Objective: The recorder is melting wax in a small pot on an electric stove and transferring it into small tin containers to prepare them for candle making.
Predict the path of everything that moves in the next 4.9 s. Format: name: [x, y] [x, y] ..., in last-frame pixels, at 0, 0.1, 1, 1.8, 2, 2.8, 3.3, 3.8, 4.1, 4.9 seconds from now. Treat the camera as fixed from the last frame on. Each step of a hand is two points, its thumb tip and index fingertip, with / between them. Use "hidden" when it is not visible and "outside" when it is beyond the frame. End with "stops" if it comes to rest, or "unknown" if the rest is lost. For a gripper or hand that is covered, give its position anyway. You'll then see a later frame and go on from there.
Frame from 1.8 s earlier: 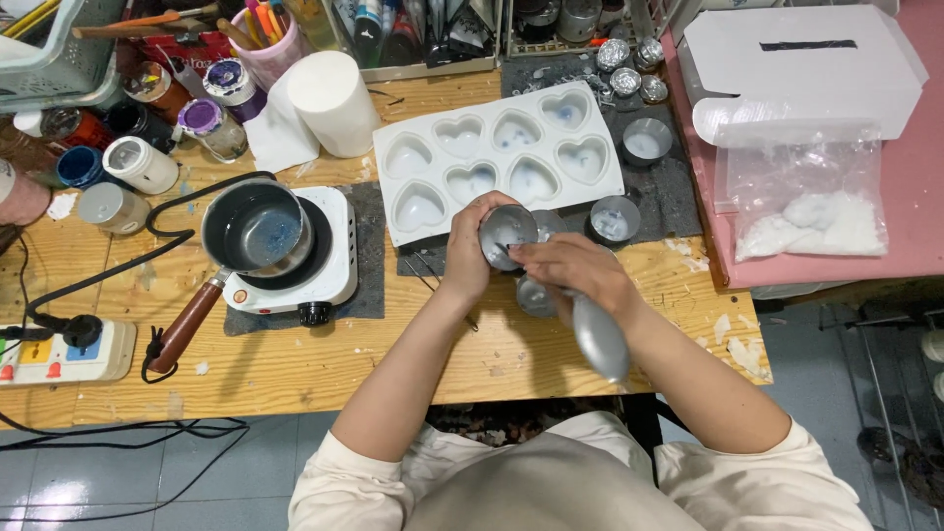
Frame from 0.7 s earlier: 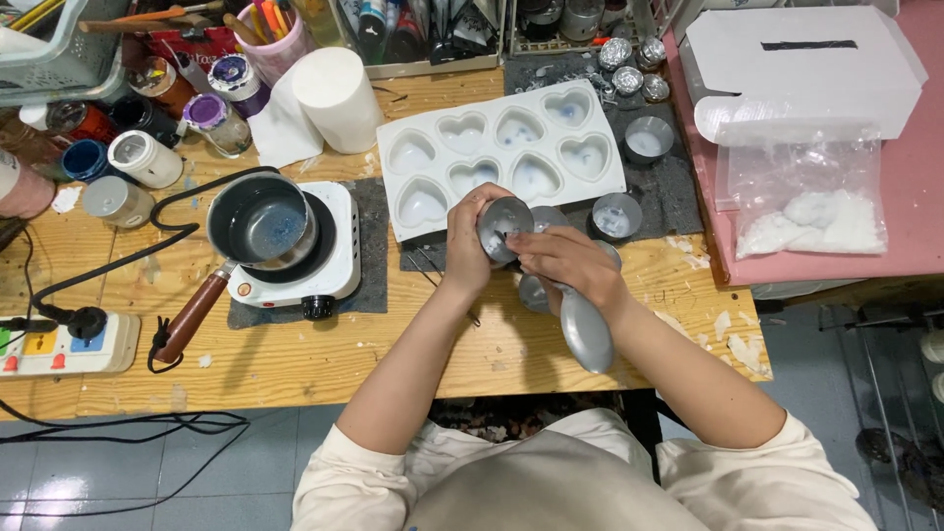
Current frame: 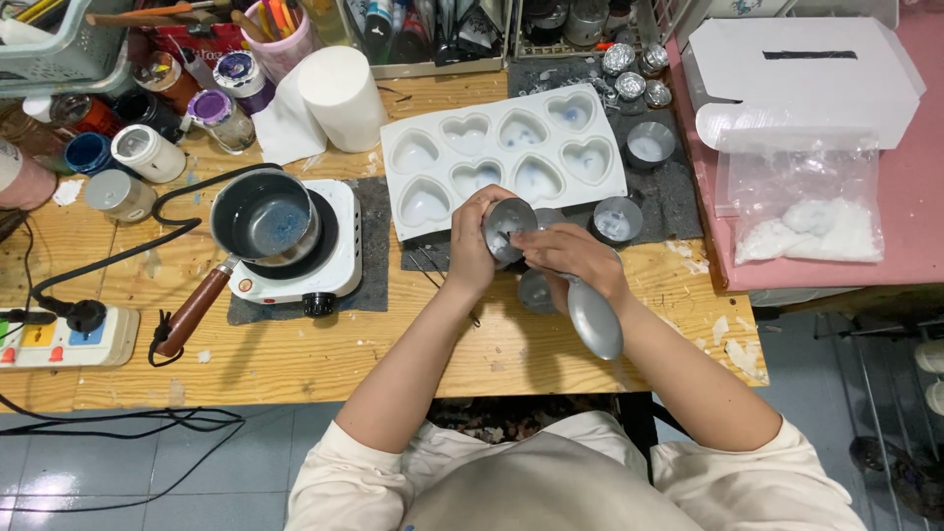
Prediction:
large metal spoon: [574, 283] [568, 287] [571, 269] [575, 262] [580, 271] [570, 268] [592, 243] [573, 267] [556, 280] [594, 253]
right hand: [531, 264]/[528, 256] [527, 269]/[524, 253] [534, 241]/[532, 240] [540, 245]/[530, 244] [540, 240]/[534, 239] [529, 243]/[526, 238] [552, 235]/[551, 227] [532, 237]/[532, 237] [533, 260]/[526, 247] [555, 236]/[551, 230]

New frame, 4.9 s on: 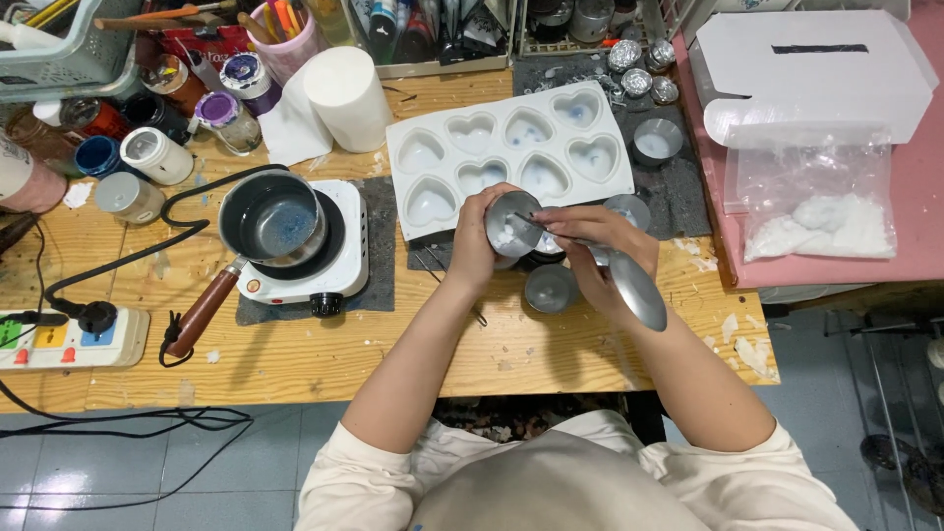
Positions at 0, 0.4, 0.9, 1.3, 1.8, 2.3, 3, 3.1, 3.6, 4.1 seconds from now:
small round metal tin: [513, 223] [512, 226] [510, 224] [512, 226] [510, 223] [506, 208] [487, 193] [478, 195] stops
large metal spoon: [600, 248] [581, 276] [619, 217] [620, 198] [619, 196] [615, 192] [535, 179] [524, 193] [536, 203] [528, 193]
left hand: [484, 189]/[522, 202] [486, 191]/[526, 205] [484, 192]/[524, 203] [485, 190]/[524, 206] [483, 189]/[524, 204] [466, 185]/[511, 176] [441, 187]/[475, 166] [431, 186]/[465, 166] [449, 171]/[485, 180] [441, 177]/[479, 182]
right hand: [561, 231]/[558, 225] [541, 254]/[544, 248] [586, 223]/[582, 217] [604, 207]/[591, 204] [595, 209]/[586, 200] [609, 201]/[592, 216] [573, 219]/[550, 169] [560, 235]/[543, 186] [583, 234]/[561, 198] [573, 231]/[557, 192]

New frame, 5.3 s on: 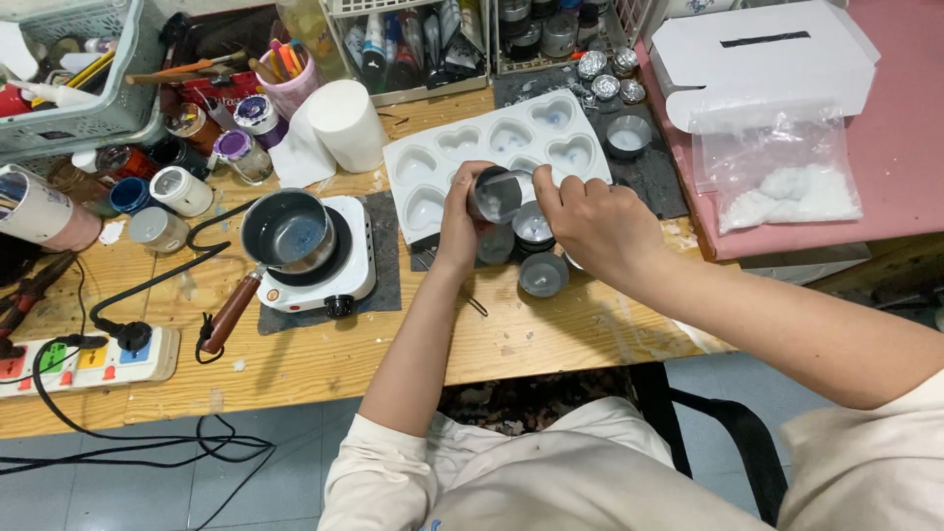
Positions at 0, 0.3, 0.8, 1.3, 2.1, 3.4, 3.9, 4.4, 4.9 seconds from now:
small round metal tin: [494, 195] [486, 185] [475, 199] [470, 193] [230, 182] [222, 196] [218, 197] [215, 196] [221, 189]
large metal spoon: [533, 176] [527, 181] [517, 186] [517, 189] [296, 145] [294, 169] [280, 169] [274, 168] [302, 188]
left hand: [468, 172]/[498, 173] [450, 171]/[478, 158] [432, 183]/[466, 173] [436, 179]/[467, 169] [217, 168]/[217, 152] [246, 228]/[210, 162] [231, 233]/[193, 158] [247, 231]/[190, 165] [240, 224]/[211, 166]
right hand: [572, 204]/[553, 169] [562, 216]/[549, 173] [548, 214]/[536, 194] [551, 219]/[543, 200] [310, 152]/[308, 145] [328, 174]/[259, 133] [330, 187]/[260, 145] [334, 184]/[260, 140] [344, 193]/[283, 164]

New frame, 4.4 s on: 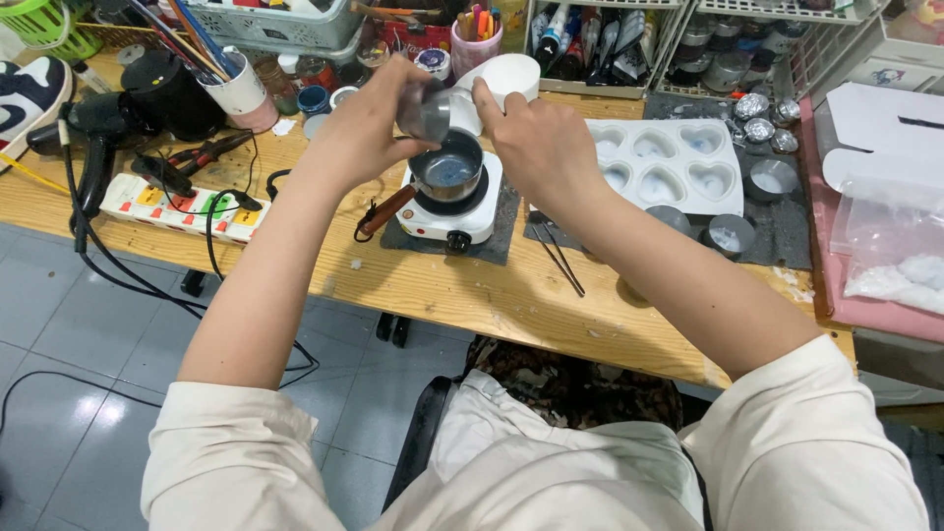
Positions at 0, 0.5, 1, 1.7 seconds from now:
small round metal tin: [423, 112] [427, 109] [513, 174] [677, 183]
large metal spoon: [479, 103] [491, 128] [654, 123] [789, 176]
left hand: [431, 150]/[419, 80] [425, 144]/[432, 87] [550, 215]/[510, 130] [655, 173]/[679, 154]
right hand: [518, 133]/[481, 77] [520, 145]/[487, 103] [652, 137]/[635, 140] [780, 183]/[754, 181]

